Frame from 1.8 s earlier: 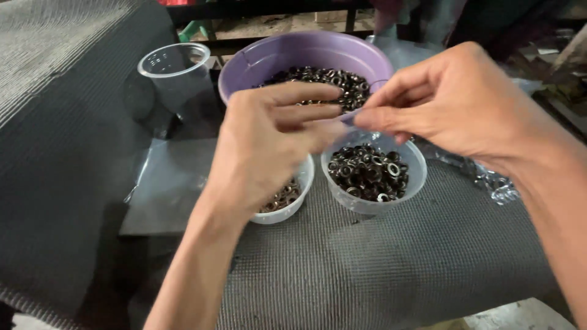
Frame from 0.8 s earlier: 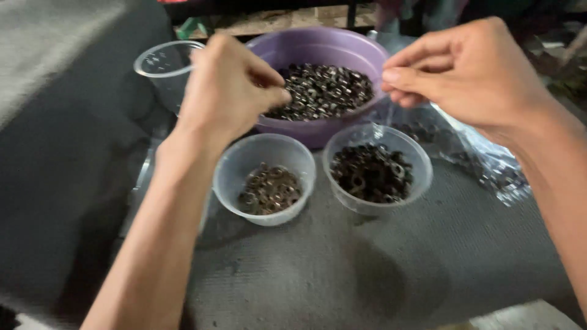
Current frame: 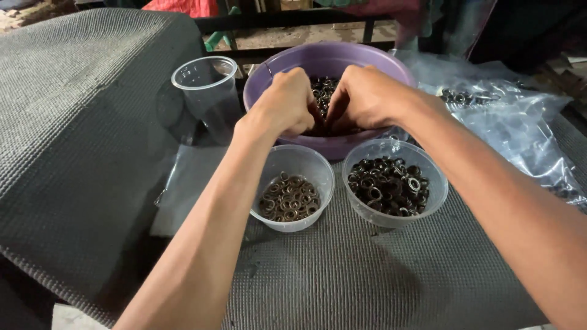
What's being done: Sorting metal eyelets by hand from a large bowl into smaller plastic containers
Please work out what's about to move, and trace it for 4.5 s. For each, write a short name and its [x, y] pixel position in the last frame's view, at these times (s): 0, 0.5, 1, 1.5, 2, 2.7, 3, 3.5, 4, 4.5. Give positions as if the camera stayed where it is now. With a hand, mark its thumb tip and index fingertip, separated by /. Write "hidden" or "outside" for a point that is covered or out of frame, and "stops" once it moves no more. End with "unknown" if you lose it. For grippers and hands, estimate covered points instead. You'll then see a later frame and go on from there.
small bunch of metal eyelets: hidden [306, 77] [308, 80] [320, 86] [312, 80] [308, 77] [311, 73] [311, 71] [317, 77] hidden
left hand: [293, 125]/[313, 122] [318, 80]/[312, 81] [316, 81]/[319, 83] [332, 97]/[323, 97] [323, 83]/[311, 83] [314, 82]/[313, 81] [312, 78]/[316, 75] [316, 79]/[314, 75] [327, 85]/[319, 82] [319, 97]/[322, 92]
right hand: [335, 132]/[323, 129] [333, 91]/[328, 70] [315, 87]/[314, 75] [323, 82]/[323, 83] [354, 83]/[354, 80] [314, 100]/[306, 74] [320, 84]/[318, 72] [335, 75]/[333, 59] [328, 77]/[328, 64] [329, 90]/[327, 83]

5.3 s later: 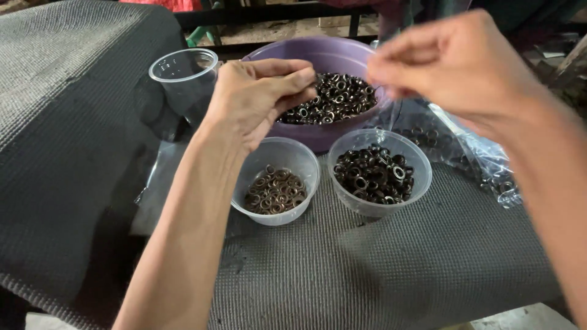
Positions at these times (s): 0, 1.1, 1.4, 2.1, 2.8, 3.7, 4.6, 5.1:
left hand: [311, 74]/[310, 68] [310, 72]/[310, 59] [321, 71]/[320, 58] [316, 80]/[314, 70] [301, 66]/[303, 60] [291, 69]/[283, 68] [297, 82]/[296, 71] [294, 75]/[294, 69]
right hand: [373, 78]/[366, 72] [369, 59]/[361, 47] [323, 65]/[320, 54] [309, 77]/[311, 69] [307, 68]/[305, 60] [305, 83]/[303, 73] [305, 77]/[300, 68] [303, 74]/[301, 63]

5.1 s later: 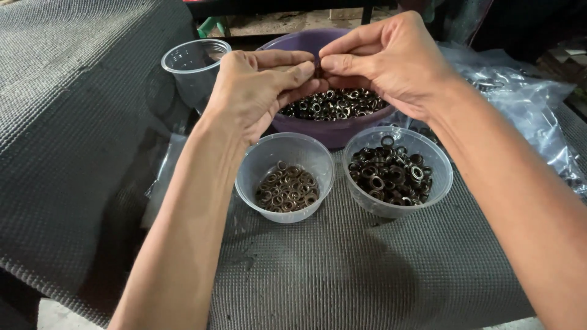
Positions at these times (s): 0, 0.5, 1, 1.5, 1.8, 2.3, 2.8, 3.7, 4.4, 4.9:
small bunch of metal eyelets: [317, 70] [300, 75] [305, 75] hidden hidden hidden hidden hidden hidden hidden
small bunch of dark eyelets: hidden hidden hidden hidden hidden hidden hidden hidden [303, 71] [302, 48]
left hand: [314, 67]/[313, 61] [313, 74]/[314, 57] [303, 89]/[296, 47] [299, 85]/[290, 37] [314, 121]/[296, 81] [303, 177]/[298, 181] [291, 108]/[292, 105] [306, 113]/[305, 93] [313, 61]/[310, 61] [296, 46]/[302, 41]
right hand: [324, 67]/[321, 55] [329, 64]/[329, 54] [302, 68]/[305, 61] [312, 69]/[319, 62] [324, 97]/[335, 81] [332, 88]/[336, 75] [351, 112]/[317, 110] [359, 102]/[328, 115] [339, 70]/[326, 63] [317, 55]/[309, 42]

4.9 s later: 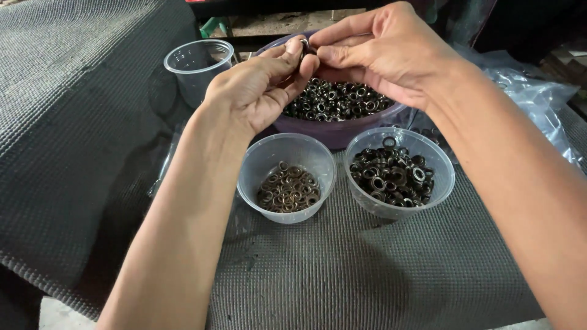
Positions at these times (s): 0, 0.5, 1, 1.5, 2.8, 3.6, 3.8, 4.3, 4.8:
small bunch of dark eyelets: [304, 50] [310, 70] [313, 72] [305, 67] [295, 70] [295, 69] [296, 69] hidden hidden
left hand: [298, 47]/[304, 42] [316, 71]/[317, 63] [318, 70]/[317, 67] [312, 67]/[313, 63] [285, 57]/[284, 56] [273, 57]/[277, 57] [277, 57]/[273, 53] [287, 65]/[283, 81] [308, 114]/[311, 120]
right hand: [319, 57]/[310, 43] [323, 81]/[322, 71] [327, 77]/[323, 67] [315, 76]/[318, 69] [316, 55]/[314, 63] [331, 48]/[330, 48] [330, 41]/[324, 45] [342, 82]/[337, 79] [341, 110]/[339, 112]

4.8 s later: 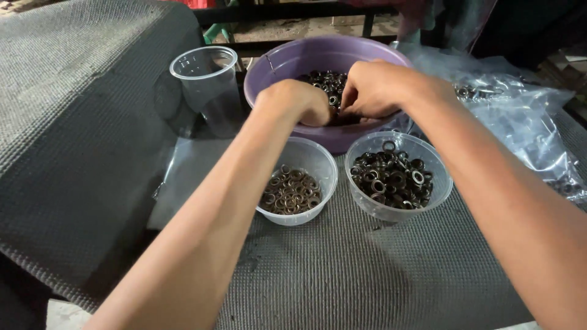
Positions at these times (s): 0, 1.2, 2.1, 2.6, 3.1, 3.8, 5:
handful of dark metal eyelets: hidden [306, 93] [306, 81] [305, 80] [302, 73] [295, 72] [306, 78]
left hand: [312, 117]/[314, 124] [321, 70]/[324, 78] [292, 63]/[311, 64] [294, 58]/[314, 74] [289, 55]/[315, 50] [287, 61]/[301, 53] [297, 62]/[317, 59]
right hand: [344, 114]/[342, 116] [349, 61]/[341, 62] [330, 68]/[328, 68] [328, 46]/[324, 62] [328, 28]/[329, 29] [327, 81]/[328, 87] [329, 70]/[324, 67]

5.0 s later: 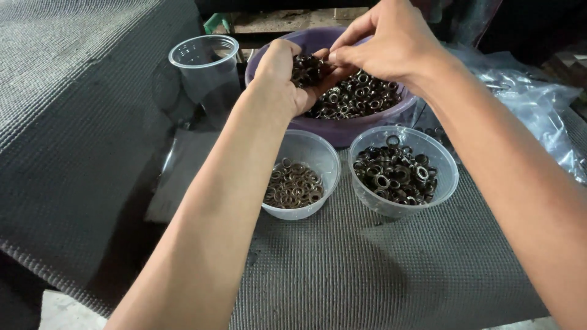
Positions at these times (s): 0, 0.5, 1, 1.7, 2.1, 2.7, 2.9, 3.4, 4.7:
handful of dark metal eyelets: [307, 70] [299, 68] [314, 70] [315, 69] [311, 71] [300, 68] [304, 67] [314, 70] [252, 134]
left hand: [299, 53]/[319, 50] [289, 47]/[311, 48] [306, 51]/[322, 60] [307, 49]/[335, 49] [304, 52]/[326, 54] [296, 51]/[299, 55] [297, 52]/[322, 48] [304, 55]/[316, 60] [239, 115]/[276, 99]
right hand: [332, 61]/[327, 58] [325, 79]/[319, 78] [328, 55]/[326, 61] [338, 56]/[352, 36] [347, 52]/[345, 48] [323, 66]/[321, 73] [325, 78]/[319, 79] [334, 69]/[333, 59] [309, 86]/[309, 83]

